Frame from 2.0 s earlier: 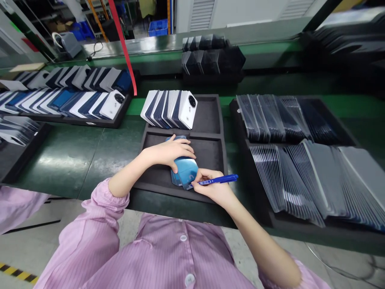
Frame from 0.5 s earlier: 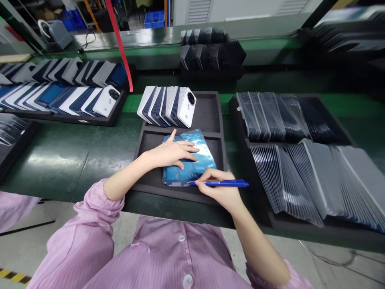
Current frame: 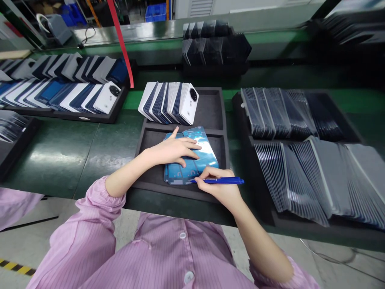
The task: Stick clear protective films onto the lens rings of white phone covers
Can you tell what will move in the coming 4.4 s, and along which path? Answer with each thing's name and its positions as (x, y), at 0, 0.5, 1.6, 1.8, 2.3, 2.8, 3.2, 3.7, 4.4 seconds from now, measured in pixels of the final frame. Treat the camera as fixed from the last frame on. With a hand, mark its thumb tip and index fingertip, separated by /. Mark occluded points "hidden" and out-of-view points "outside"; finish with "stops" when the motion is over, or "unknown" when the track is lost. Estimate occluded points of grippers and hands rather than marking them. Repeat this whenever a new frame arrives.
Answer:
blue pen: (218, 181) (227, 183) (202, 185) (203, 186) (203, 185) (198, 183) (227, 184) (222, 179) (220, 180)
left hand: (185, 162)/(198, 162) (193, 157)/(198, 155) (174, 160)/(188, 157) (174, 160)/(188, 157) (185, 153)/(190, 152) (174, 161)/(190, 154) (180, 163)/(190, 153) (184, 163)/(188, 152) (185, 163)/(188, 152)
right hand: (196, 178)/(203, 184) (198, 176)/(202, 178) (183, 180)/(188, 187) (184, 180)/(189, 187) (183, 177)/(187, 183) (180, 177)/(183, 184) (199, 173)/(203, 180) stops

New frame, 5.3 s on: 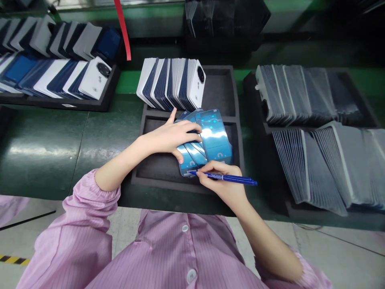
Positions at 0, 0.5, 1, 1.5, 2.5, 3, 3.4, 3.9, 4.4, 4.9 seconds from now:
blue pen: (224, 177) (224, 177) (240, 181) (224, 179) (225, 178) (223, 178) (238, 179) (237, 179) (242, 180) (237, 177)
left hand: (186, 155)/(201, 143) (183, 157)/(201, 143) (190, 154)/(201, 143) (192, 153)/(201, 142) (194, 155)/(201, 142) (186, 155)/(201, 144) (189, 156)/(201, 143) (197, 155)/(203, 142) stops
right hand: (199, 172)/(201, 177) (200, 171)/(203, 176) (209, 169)/(212, 176) (200, 171)/(201, 177) (200, 171)/(202, 178) (198, 172)/(199, 178) (207, 168)/(209, 173) (211, 169)/(213, 176) (216, 169)/(218, 175) (212, 169)/(214, 175)

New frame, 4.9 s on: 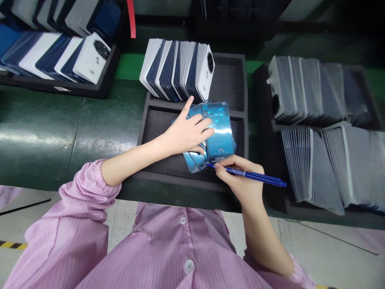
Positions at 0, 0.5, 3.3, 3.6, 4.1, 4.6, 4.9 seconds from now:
blue pen: (247, 174) (244, 173) (15, 150) stops
stack of blue phone covers: (209, 135) (210, 135) (206, 138) (198, 137) (199, 140) (240, 124) (230, 144)
left hand: (202, 147)/(207, 134) (200, 150)/(207, 133) (86, 125)/(81, 125) (197, 157)/(186, 149) (198, 131)/(198, 136) (234, 148)/(205, 119) (251, 178)/(238, 118)
right hand: (216, 164)/(218, 171) (215, 165)/(218, 172) (233, 140)/(241, 125) (206, 128)/(222, 117) (188, 145)/(199, 114) (213, 138)/(241, 107) (206, 151)/(228, 131)

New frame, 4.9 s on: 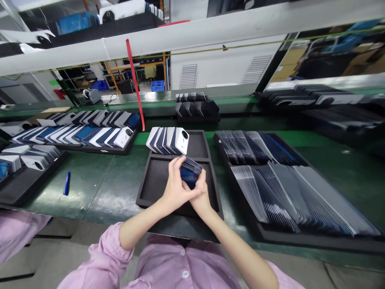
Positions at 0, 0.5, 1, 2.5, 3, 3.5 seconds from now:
stack of blue phone covers: (190, 173) (182, 181) (189, 171) hidden hidden (201, 171)
left hand: (205, 192)/(184, 158) (193, 189)/(189, 172) (197, 188)/(196, 153) unknown
right hand: (181, 179)/(192, 167) (185, 198)/(191, 170) (182, 187)/(181, 168) unknown

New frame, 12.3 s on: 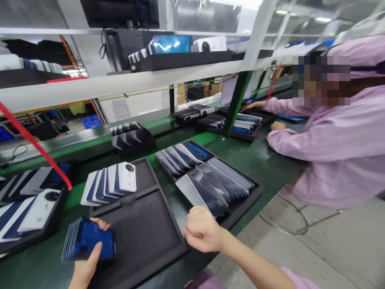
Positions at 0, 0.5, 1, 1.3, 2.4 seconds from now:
stack of blue phone covers: (89, 241) (88, 242) (88, 252) (84, 250) (116, 233)
left hand: (102, 237)/(94, 221) (88, 236)/(68, 220) (70, 243)/(85, 213) (80, 232)/(84, 211) (122, 216)/(114, 199)
right hand: (181, 226)/(200, 233) (153, 230)/(173, 234) (161, 228)/(180, 235) (161, 225)/(178, 232) (159, 223)/(175, 232)

